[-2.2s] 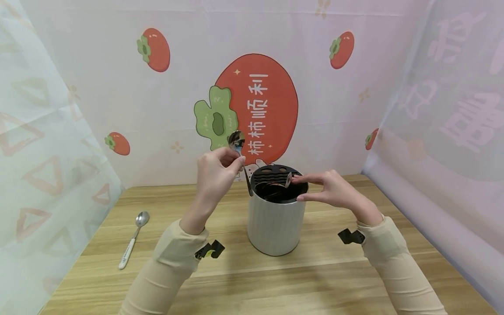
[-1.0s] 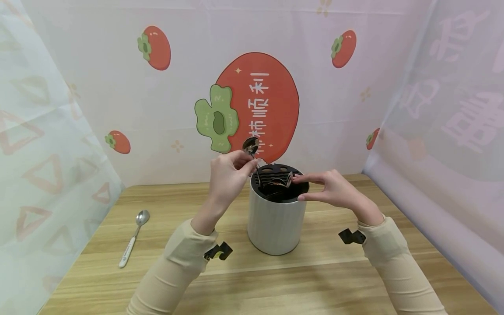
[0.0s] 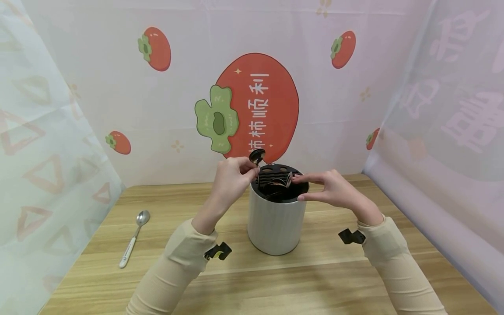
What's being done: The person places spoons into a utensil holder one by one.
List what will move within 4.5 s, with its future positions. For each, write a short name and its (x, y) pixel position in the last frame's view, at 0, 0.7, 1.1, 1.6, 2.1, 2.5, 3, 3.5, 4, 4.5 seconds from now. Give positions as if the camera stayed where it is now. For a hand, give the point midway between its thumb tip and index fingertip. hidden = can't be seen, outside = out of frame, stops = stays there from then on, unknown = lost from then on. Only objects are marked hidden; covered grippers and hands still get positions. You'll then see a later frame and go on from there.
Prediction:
left hand: (258, 171) (261, 175) (249, 170) (228, 173) (215, 179) (203, 186) (184, 192) (167, 199) (153, 206) (144, 211)

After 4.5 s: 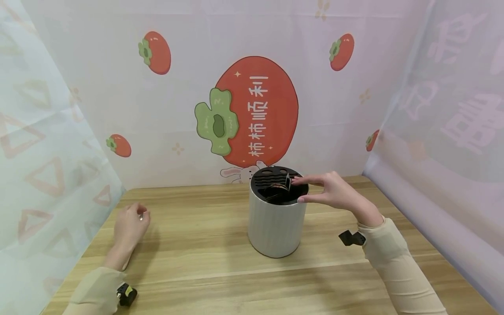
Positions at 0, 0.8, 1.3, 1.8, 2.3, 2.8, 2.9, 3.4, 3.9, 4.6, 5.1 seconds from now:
metal spoon with white handle: (135, 240) (135, 240) (134, 240) (134, 240) (133, 241) (134, 241) (135, 240) (136, 239) (137, 239) (142, 234) (149, 228)
left hand: (144, 213) (137, 222) (132, 235) (133, 235) (132, 235) (134, 235) (134, 235) (134, 237) (135, 236) (141, 230) (153, 222)

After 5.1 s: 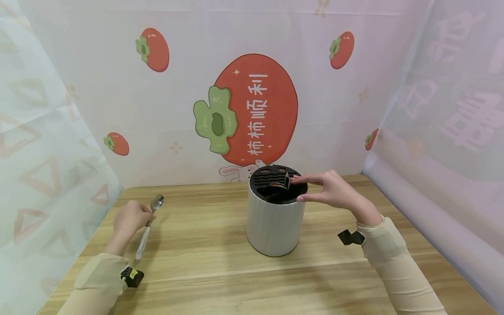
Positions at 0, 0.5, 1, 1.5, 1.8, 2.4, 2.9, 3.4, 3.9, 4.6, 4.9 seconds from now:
metal spoon with white handle: (147, 227) (156, 224) (169, 221) (180, 217) (187, 214) (200, 207) (212, 200) (220, 193) (227, 188) (234, 179) (237, 175)
left hand: (151, 221) (159, 217) (172, 213) (182, 208) (189, 206) (202, 200) (214, 193) (222, 186) (228, 181) (235, 172) (238, 168)

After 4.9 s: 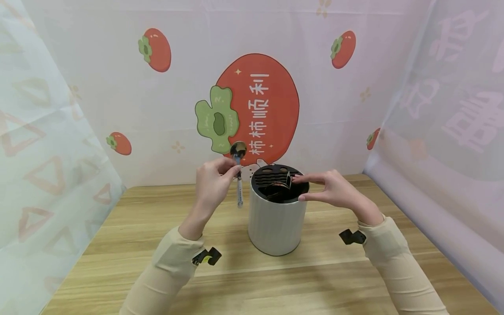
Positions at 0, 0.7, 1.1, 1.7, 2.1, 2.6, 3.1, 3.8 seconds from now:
metal spoon with white handle: (239, 174) (245, 164) (248, 157) (255, 160) (257, 165) (258, 169) (260, 175) hidden
left hand: (239, 168) (244, 157) (247, 150) (254, 154) (256, 158) (258, 163) (259, 169) unknown

